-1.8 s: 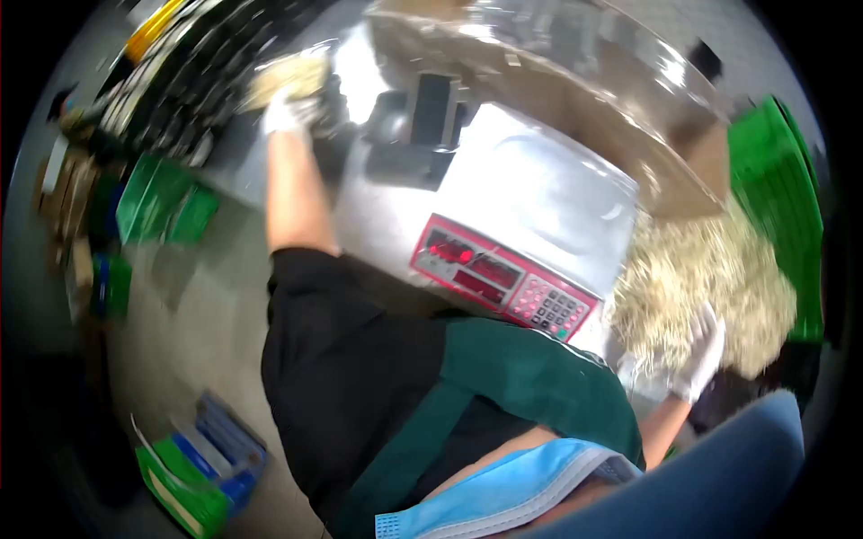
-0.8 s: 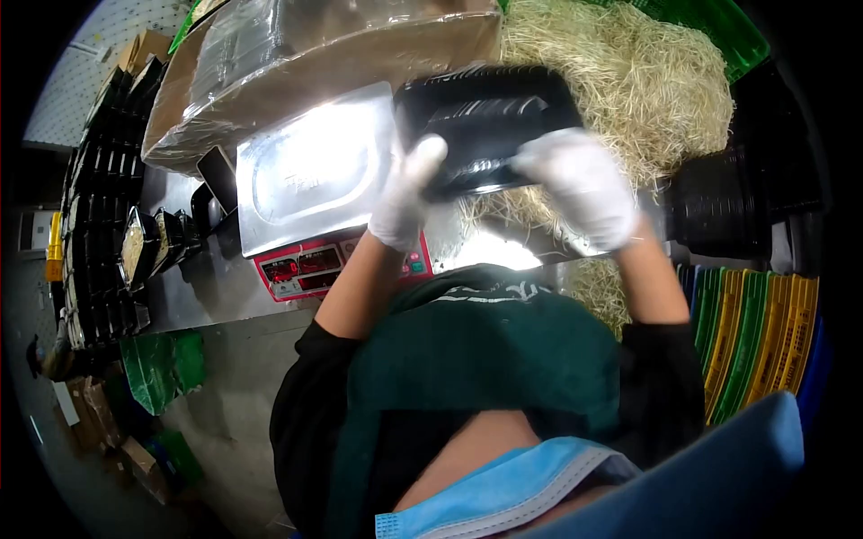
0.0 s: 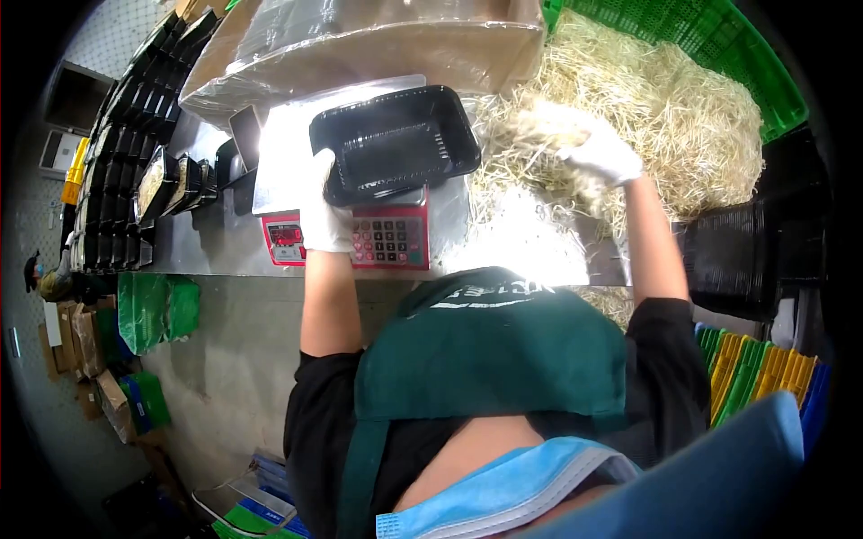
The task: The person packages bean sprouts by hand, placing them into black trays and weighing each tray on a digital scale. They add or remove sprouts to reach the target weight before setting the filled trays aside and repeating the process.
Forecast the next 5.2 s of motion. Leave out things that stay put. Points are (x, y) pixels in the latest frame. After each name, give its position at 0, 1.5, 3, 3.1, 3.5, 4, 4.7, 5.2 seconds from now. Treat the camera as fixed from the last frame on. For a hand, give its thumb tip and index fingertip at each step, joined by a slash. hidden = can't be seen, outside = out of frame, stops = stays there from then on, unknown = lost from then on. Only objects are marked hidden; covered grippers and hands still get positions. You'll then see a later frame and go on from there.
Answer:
black plastic tray: (394, 144) (379, 134) (379, 134) (379, 134) (379, 134) (379, 134) (377, 131) (389, 136)
handful of bean sprouts: (542, 131) (381, 137) (381, 137) (381, 137) (381, 137) (381, 137) (380, 138) (393, 143)
handful of bean sprouts: hidden hidden hidden hidden (560, 167) (542, 186) (520, 166) (522, 156)
left hand: (330, 152)/(324, 138) (368, 212)/(374, 180) (516, 190)/(527, 124) (516, 202)/(514, 121) (514, 172)/(526, 134) (493, 216)/(499, 169) (310, 169)/(299, 145) (328, 151)/(332, 135)
right hand: (559, 153)/(536, 110) (695, 140)/(680, 111) (631, 116)/(627, 117) (601, 149)/(613, 112) (606, 175)/(602, 129) (583, 148)/(589, 113) (537, 195)/(557, 133) (530, 188)/(555, 123)

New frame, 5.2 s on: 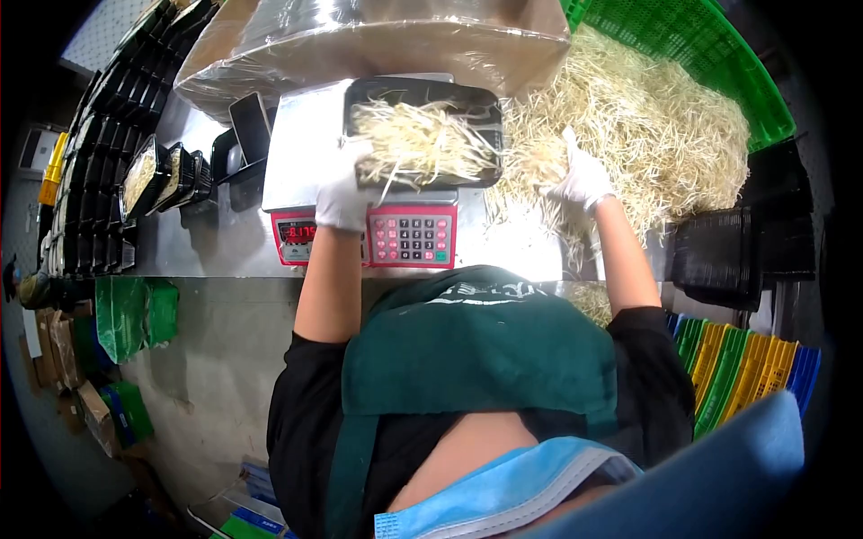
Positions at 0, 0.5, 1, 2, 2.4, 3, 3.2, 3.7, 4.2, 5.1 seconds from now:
black plastic tray: (422, 133) (495, 125) (427, 125) (417, 147) (417, 147) (411, 143) stops
handful of bean sprouts: (537, 159) (495, 121) (467, 128) (419, 145) (419, 145) (413, 142) (425, 135) (399, 142) (427, 140) (401, 141)
left hand: (366, 144)/(367, 127) (435, 128)/(410, 103) (443, 121)/(404, 71) (350, 183)/(328, 132) (360, 186)/(323, 128) (433, 158)/(403, 89) (436, 157)/(403, 84) (332, 150)/(307, 86) (424, 162)/(408, 100) (391, 206)/(352, 126)
right hand: (545, 190)/(569, 130) (533, 129)/(516, 74) (425, 160)/(394, 105) (561, 199)/(565, 158) (513, 174)/(520, 126) (451, 159)/(418, 124) (476, 142)/(468, 120) (573, 152)/(569, 112) (476, 151)/(446, 117) (458, 137)/(433, 93)

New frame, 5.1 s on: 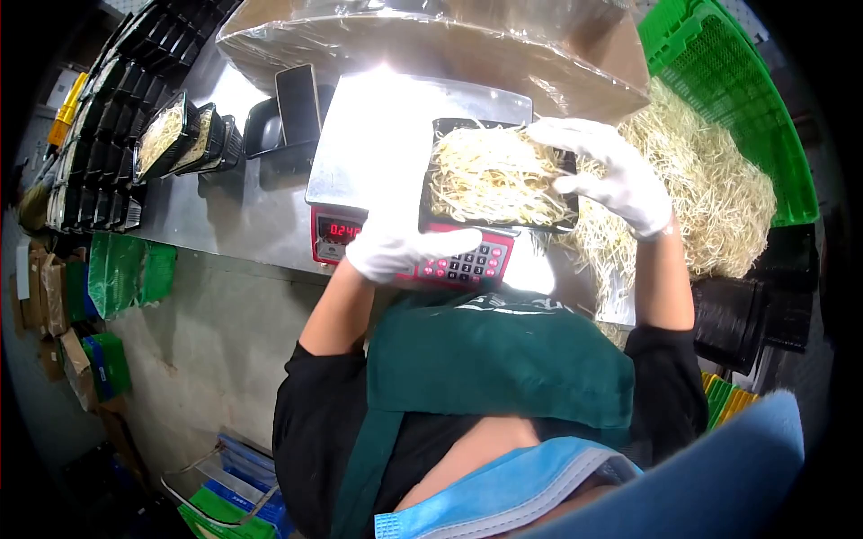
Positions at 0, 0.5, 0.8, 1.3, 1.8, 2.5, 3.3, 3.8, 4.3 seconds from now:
black plastic tray: (503, 175) (496, 174) (500, 178) (499, 180) (497, 177) (475, 166) (490, 179) stops
clear plastic lid: hidden hidden hidden hidden hidden hidden (538, 248) (494, 183) (495, 177)
handful of bean sprouts: (499, 175) (512, 190) (525, 182) (496, 181) (506, 181) (501, 171) (489, 179) stops
left hand: (475, 241)/(446, 142) (519, 205)/(511, 137) (516, 212)/(514, 133) (442, 176)/(431, 167) (513, 211)/(508, 130) (506, 206)/(492, 118) (408, 112)/(362, 38) (460, 112)/(460, 96) (430, 116)/(426, 107)
right hand: (555, 185)/(540, 132) (517, 193)/(509, 144) (559, 220)/(575, 161) (552, 171)/(543, 155) (492, 181)/(505, 131) (405, 22)/(430, 23) (597, 197)/(650, 106) (567, 130)/(570, 135) (553, 136)/(549, 145)

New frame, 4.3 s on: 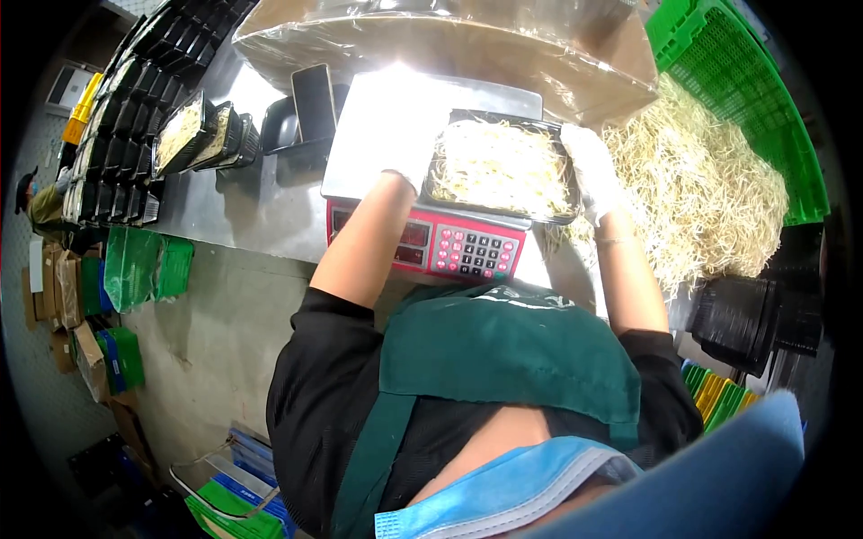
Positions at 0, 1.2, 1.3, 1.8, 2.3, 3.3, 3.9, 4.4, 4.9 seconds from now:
black plastic tray: (502, 167) (439, 181) (428, 183) (183, 110) (160, 122) (170, 113) (180, 112) stops
black plastic tray: hidden hidden hidden hidden hidden hidden (745, 318) (452, 123) (487, 155)
clear plastic lid: (502, 166) (446, 177) (435, 179) (186, 105) (159, 120) (170, 112) stops
handful of bean sprouts: (500, 167) (431, 185) (422, 187) (186, 107) (159, 121) hidden hidden hidden hidden
left hand: (441, 112)/(438, 103) (402, 169)/(420, 178) (384, 175)/(403, 179) (168, 127)/(186, 120) (160, 127)/(159, 152) (181, 87)/(170, 107) (538, 201)/(557, 152) (408, 126)/(414, 108) (431, 134)/(433, 108)
right hand: (563, 131)/(559, 140) (497, 160)/(492, 153) (528, 208)/(517, 189) (622, 224)/(612, 214) (608, 232)/(605, 221) (719, 251)/(741, 245) (774, 331)/(781, 341) (543, 256)/(559, 203) (626, 191)/(621, 169)

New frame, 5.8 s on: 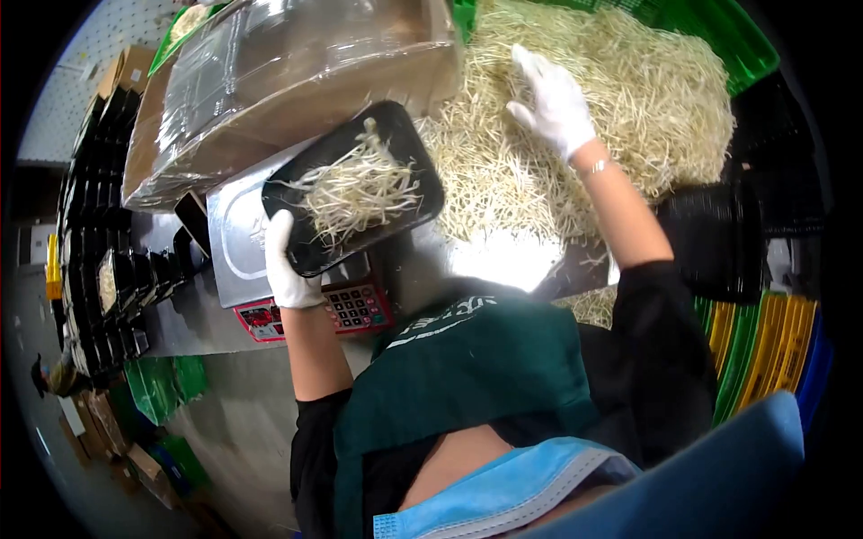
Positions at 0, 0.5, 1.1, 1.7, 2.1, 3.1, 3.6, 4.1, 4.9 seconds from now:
black plastic tray: (353, 187) (310, 211) stops
handful of bean sprouts: (356, 189) (320, 212) stops
handful of bean sprouts: hidden hidden hidden hidden hidden hidden (501, 209) (484, 221) (457, 213)
left hand: (282, 213)/(292, 190) (209, 270)/(191, 265) (505, 238)/(476, 157) (481, 209)/(487, 166) (486, 241)/(492, 198) (481, 234)/(486, 177) (477, 236)/(468, 160) (453, 226)/(457, 194) (435, 242)/(412, 200)
right hand: (511, 100)/(517, 49) (520, 79)/(516, 38) (502, 201)/(490, 135) (606, 107)/(574, 86) (480, 91)/(503, 75) (479, 208)/(480, 174) (514, 213)/(512, 157) (566, 163)/(542, 134) (455, 237)/(471, 174)

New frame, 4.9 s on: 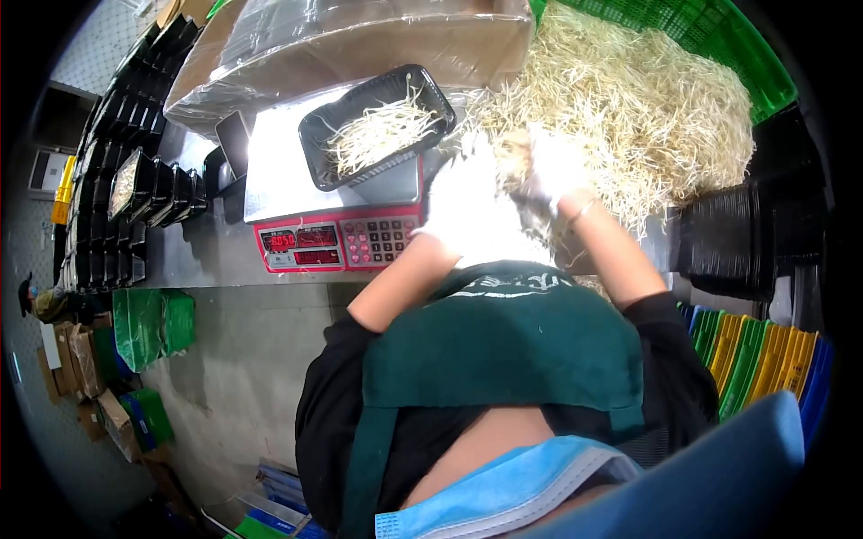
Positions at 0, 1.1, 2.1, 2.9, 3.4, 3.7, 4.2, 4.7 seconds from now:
black plastic tray: (376, 128) (430, 93) (386, 140) (370, 146) (307, 179) (312, 173) (362, 142) (360, 146)
handful of bean sprouts: (382, 133) (433, 96) hidden hidden hidden hidden hidden hidden
handful of bean sprouts: (512, 162) (516, 138) (417, 133) (390, 144) (324, 175) (330, 170) (362, 142) (368, 151)
left hand: (490, 182)/(479, 134) (410, 101)/(390, 58) (414, 153)/(386, 108) (377, 171)/(357, 125) (329, 204)/(308, 156) (335, 200)/(317, 155) (282, 147)/(254, 111) (395, 167)/(342, 93)
right hand: (507, 185)/(525, 138) (538, 136)/(525, 74) (444, 127)/(430, 116) (481, 246)/(505, 191) (369, 115)/(349, 93) (463, 151)/(464, 140) (452, 227)/(455, 193) (361, 127)/(353, 92)

